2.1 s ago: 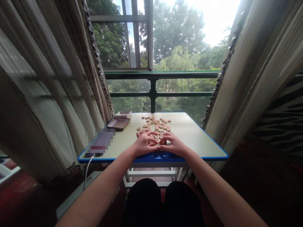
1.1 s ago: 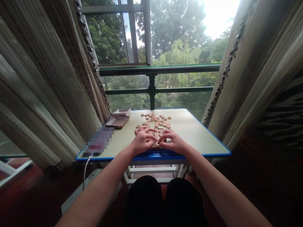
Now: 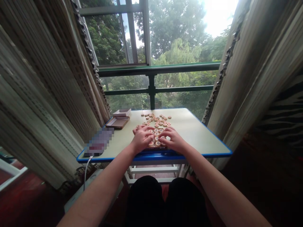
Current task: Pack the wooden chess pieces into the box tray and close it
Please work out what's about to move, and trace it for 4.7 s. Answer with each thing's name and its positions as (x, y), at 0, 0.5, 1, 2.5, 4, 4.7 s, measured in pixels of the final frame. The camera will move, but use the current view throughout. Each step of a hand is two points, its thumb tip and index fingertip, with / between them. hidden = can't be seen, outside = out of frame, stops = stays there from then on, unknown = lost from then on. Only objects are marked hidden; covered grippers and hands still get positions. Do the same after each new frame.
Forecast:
white cardboard box half: (123, 112) (123, 112) (123, 112) (123, 112) (122, 110) (131, 93)
left hand: (153, 135)/(156, 137) (144, 127)/(149, 129) (138, 126)/(143, 126) (131, 118)/(132, 116) (129, 113)/(128, 113) (124, 98)/(126, 98)
right hand: (159, 138)/(158, 138) (161, 135)/(160, 136) (162, 130)/(160, 132) (135, 112)/(134, 114) (138, 112)/(138, 115) (145, 97)/(146, 95)

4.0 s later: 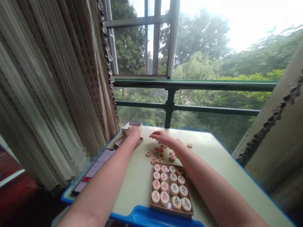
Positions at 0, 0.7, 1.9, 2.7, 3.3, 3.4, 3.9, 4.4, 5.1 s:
white cardboard box half: (133, 126) (146, 112) (172, 181) (170, 183) (170, 185) (170, 185) (171, 186) (170, 186) (169, 189)
left hand: (139, 131)/(139, 130) (136, 119)/(138, 119) (157, 169)/(157, 154) (157, 177)/(161, 163) (159, 180)/(162, 164) (159, 179)/(161, 164) (161, 182)/(160, 164) (161, 182)/(161, 164) (162, 186)/(165, 171)
right hand: (151, 134)/(150, 137) (163, 119)/(164, 114) (185, 220)/(176, 168) (186, 218)/(172, 173) (188, 225)/(173, 176) (188, 226)/(173, 177) (186, 223)/(172, 176) (180, 221)/(170, 171) outside/(170, 176)

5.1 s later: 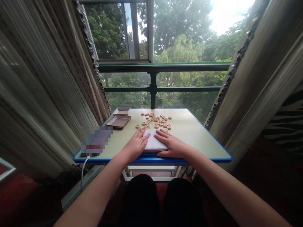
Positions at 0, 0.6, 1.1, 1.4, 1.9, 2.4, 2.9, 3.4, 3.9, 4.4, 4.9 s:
brown printed chess box half with pieces: hidden (161, 163) (173, 132) (180, 136) (182, 137) (186, 138) (184, 138) (186, 141) (186, 140) (188, 139) (191, 139)
white cardboard box half: (153, 141) (160, 152) hidden hidden hidden hidden hidden hidden hidden hidden hidden
left hand: (148, 139)/(150, 133) (147, 158)/(153, 147) (169, 126)/(168, 132) (176, 127)/(172, 135) (178, 127)/(174, 126) (179, 135)/(178, 128) (178, 134)/(176, 128) (180, 136)/(178, 131) (184, 143)/(185, 133) (186, 146)/(183, 130) (184, 147)/(182, 124)
right hand: (159, 156)/(154, 134) (168, 161)/(159, 148) (177, 130)/(174, 130) (183, 130)/(185, 138) (188, 131)/(192, 133) (194, 151)/(188, 137) (194, 149)/(186, 138) (201, 146)/(188, 138) (184, 145)/(183, 134) (193, 142)/(186, 133) (196, 155)/(191, 140)

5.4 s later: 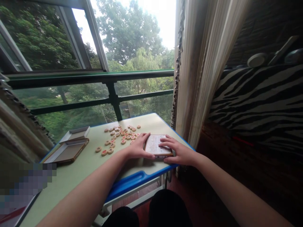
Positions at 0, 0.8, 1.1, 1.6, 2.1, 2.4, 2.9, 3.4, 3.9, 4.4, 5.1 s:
brown printed chess box half with pieces: (158, 146) (156, 146) (158, 145) (158, 141) (157, 141) (158, 141) (158, 140) (157, 140) (157, 141) (158, 143) (159, 147)
left hand: (154, 158)/(150, 132) (150, 156)/(151, 136) (151, 149)/(150, 135) (150, 140)/(150, 134) (150, 139)/(150, 134) (150, 139)/(150, 135) (149, 138)/(150, 134) (150, 138)/(151, 135) (150, 139)/(150, 135) (151, 147)/(151, 135) (158, 157)/(159, 138)
right hand: (165, 162)/(159, 146) (164, 158)/(158, 147) (169, 158)/(164, 136) (170, 154)/(170, 150) (168, 155)/(168, 155) (169, 153)/(168, 154) (172, 144)/(172, 145) (165, 153)/(163, 152) (164, 152)/(164, 150) (170, 155)/(170, 142) (163, 151)/(159, 139)

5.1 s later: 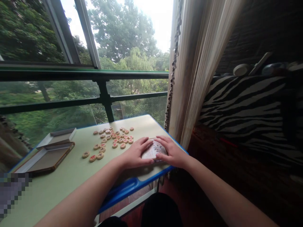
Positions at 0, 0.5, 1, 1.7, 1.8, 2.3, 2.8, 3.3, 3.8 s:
brown printed chess box half with pieces: (154, 151) (148, 134) (146, 119) (145, 118) stops
white cardboard box tray: (57, 138) (57, 138) (57, 138) (57, 138) (57, 138) (57, 138) (57, 135) (81, 123) (115, 137)
left hand: (153, 162)/(153, 141) (155, 137)/(145, 130) (151, 118)/(142, 120) (141, 118)/(138, 115) (138, 118)/(137, 114) (76, 138)/(75, 136) (69, 137)/(71, 137) (82, 129)/(86, 129) (104, 145)/(106, 146)
right hand: (158, 155)/(154, 143) (156, 134)/(152, 130) (153, 119)/(150, 118) (151, 119)/(148, 118) (150, 119)/(149, 118) (116, 128)/(116, 126) (110, 139)/(109, 141) (116, 131)/(116, 132) (124, 128)/(122, 125)

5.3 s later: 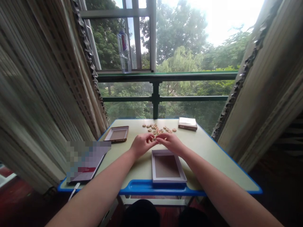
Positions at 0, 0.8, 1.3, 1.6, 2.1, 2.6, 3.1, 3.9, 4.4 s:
round wooden chess piece: hidden (157, 141) (159, 150) (157, 151) (152, 156) stops
left hand: (158, 142)/(155, 138) (156, 145)/(156, 140) (152, 151)/(151, 149) (153, 153)/(151, 153) (150, 151)/(148, 153) (150, 151)/(148, 153) (148, 140)/(151, 140) (152, 143)/(151, 141) (153, 141)/(152, 138)
right hand: (157, 139)/(155, 139) (158, 140)/(157, 139) (160, 151)/(161, 149) (158, 152)/(159, 151) (153, 159)/(152, 155) (152, 158)/(153, 154) (160, 138)/(160, 139) (159, 140)/(159, 141) (158, 141)/(157, 138)

